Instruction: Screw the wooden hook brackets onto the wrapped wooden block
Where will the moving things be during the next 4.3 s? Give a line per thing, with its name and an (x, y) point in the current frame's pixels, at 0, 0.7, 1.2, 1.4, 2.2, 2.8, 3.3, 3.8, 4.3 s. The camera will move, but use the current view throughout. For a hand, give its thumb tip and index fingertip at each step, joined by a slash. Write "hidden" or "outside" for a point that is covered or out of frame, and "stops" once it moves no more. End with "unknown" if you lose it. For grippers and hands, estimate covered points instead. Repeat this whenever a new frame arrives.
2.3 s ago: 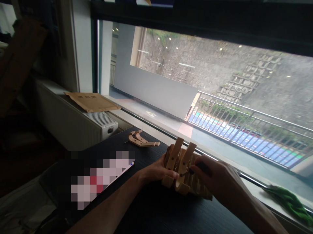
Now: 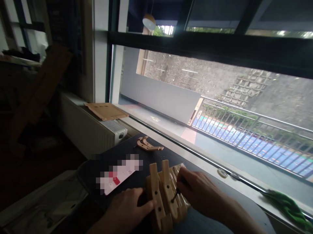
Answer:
wrapped wooden block with hook brackets: (168, 194) (170, 188) (170, 187) (170, 185) (165, 191) (165, 189) (166, 189) (167, 197) (166, 197)
small black screwdriver: (178, 192) (182, 187) (182, 184) (181, 185) (183, 192) (182, 191) (180, 190) stops
left hand: (157, 198)/(149, 204) (169, 198)/(176, 199) (169, 202)/(177, 190) (168, 201)/(177, 190) (150, 179)/(158, 177) (150, 181)/(157, 175) (150, 180)/(158, 176) (167, 205)/(168, 202) (168, 204)/(169, 204)
right hand: (179, 181)/(182, 188) (186, 184)/(186, 190) (182, 180)/(185, 187) (182, 181)/(185, 188) (185, 189)/(187, 196) (186, 190)/(185, 194) (182, 186)/(184, 193) (185, 191)/(182, 198) (178, 190)/(182, 195)

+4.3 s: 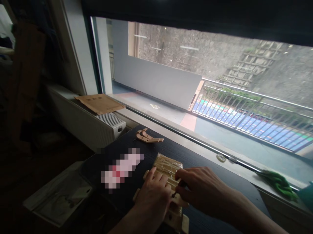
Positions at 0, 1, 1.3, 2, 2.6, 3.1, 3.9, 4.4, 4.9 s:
right hand: (179, 185)/(182, 190) (179, 179)/(182, 186) (181, 188)/(183, 193) (186, 189)/(184, 193) (185, 188)/(186, 195) (187, 191)/(185, 194) (182, 186)/(184, 193) (184, 190)/(185, 194) (179, 182)/(183, 186)

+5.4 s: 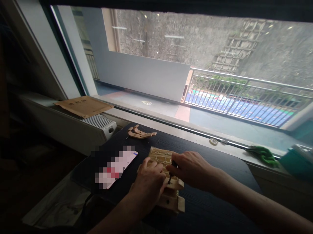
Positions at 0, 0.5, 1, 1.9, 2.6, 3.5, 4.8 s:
wrapped wooden block with hook brackets: (161, 177) (160, 178) (160, 178) (161, 178) (161, 179) (160, 179) (168, 180)
small black screwdriver: (173, 170) (172, 176) (174, 177) (173, 173) (175, 174) (173, 172) (173, 163)
left hand: (164, 181)/(164, 186) (164, 180)/(164, 186) (163, 179)/(164, 185) (164, 182)/(164, 188) (163, 179)/(164, 187) (162, 181)/(165, 187) (172, 167)/(172, 158)
right hand: (169, 165)/(177, 170) (171, 168)/(177, 173) (177, 173)/(181, 180) (171, 162)/(178, 169) (176, 167)/(176, 169) (179, 170)/(170, 171) (230, 191)/(202, 177)

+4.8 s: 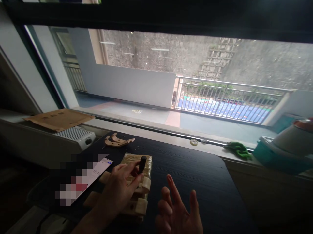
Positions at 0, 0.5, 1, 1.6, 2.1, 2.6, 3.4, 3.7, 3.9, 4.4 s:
wrapped wooden block with hook brackets: (133, 185) (129, 186) (124, 187) (131, 184) (126, 187) stops
small black screwdriver: (141, 167) (142, 171) (139, 173) (141, 173) (140, 176) (132, 180) (134, 181) stops
left hand: (139, 172)/(141, 162) (140, 176)/(144, 172) (139, 180)/(142, 177) (140, 177)/(142, 174) (139, 182)/(141, 181) (125, 189)/(129, 194) (127, 189)/(130, 194) stops
right hand: (191, 187)/(168, 178) (167, 170)/(168, 191) (139, 171)/(135, 167) (209, 158)/(188, 142) (139, 178)/(133, 176) (134, 177)/(135, 181) (132, 173)/(140, 178) (138, 180)/(140, 185) (136, 176)/(144, 181) (136, 179)/(140, 181)

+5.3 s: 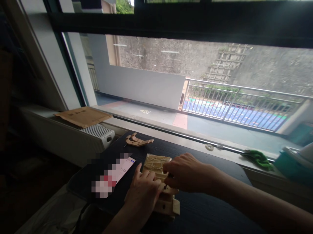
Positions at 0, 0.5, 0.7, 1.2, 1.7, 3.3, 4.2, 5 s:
left hand: (158, 185)/(160, 190) (159, 185)/(160, 190) (160, 186)/(161, 191) (160, 186)/(160, 190) (160, 188)/(160, 192) (94, 182)/(108, 166) (104, 175)/(116, 158) (98, 189)/(112, 173)
right hand: (168, 179)/(172, 181) (168, 176)/(172, 177) (172, 178)/(173, 182) (171, 177)/(173, 179) (168, 172)/(174, 175) unknown

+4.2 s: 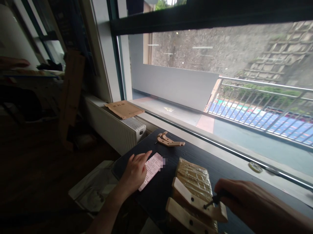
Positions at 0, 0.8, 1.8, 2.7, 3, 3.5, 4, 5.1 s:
left hand: (141, 167)/(151, 153) (135, 179)/(147, 167) (201, 204)/(202, 208) (200, 202)/(200, 205) (201, 203)/(199, 205) (202, 203)/(201, 207) stops
right hand: (224, 198)/(221, 214) (224, 199)/(222, 210) (213, 193)/(218, 200) (222, 200)/(222, 206) (214, 188)/(219, 198) (218, 194)/(224, 208) (220, 198)/(220, 200) (225, 201)/(221, 204)

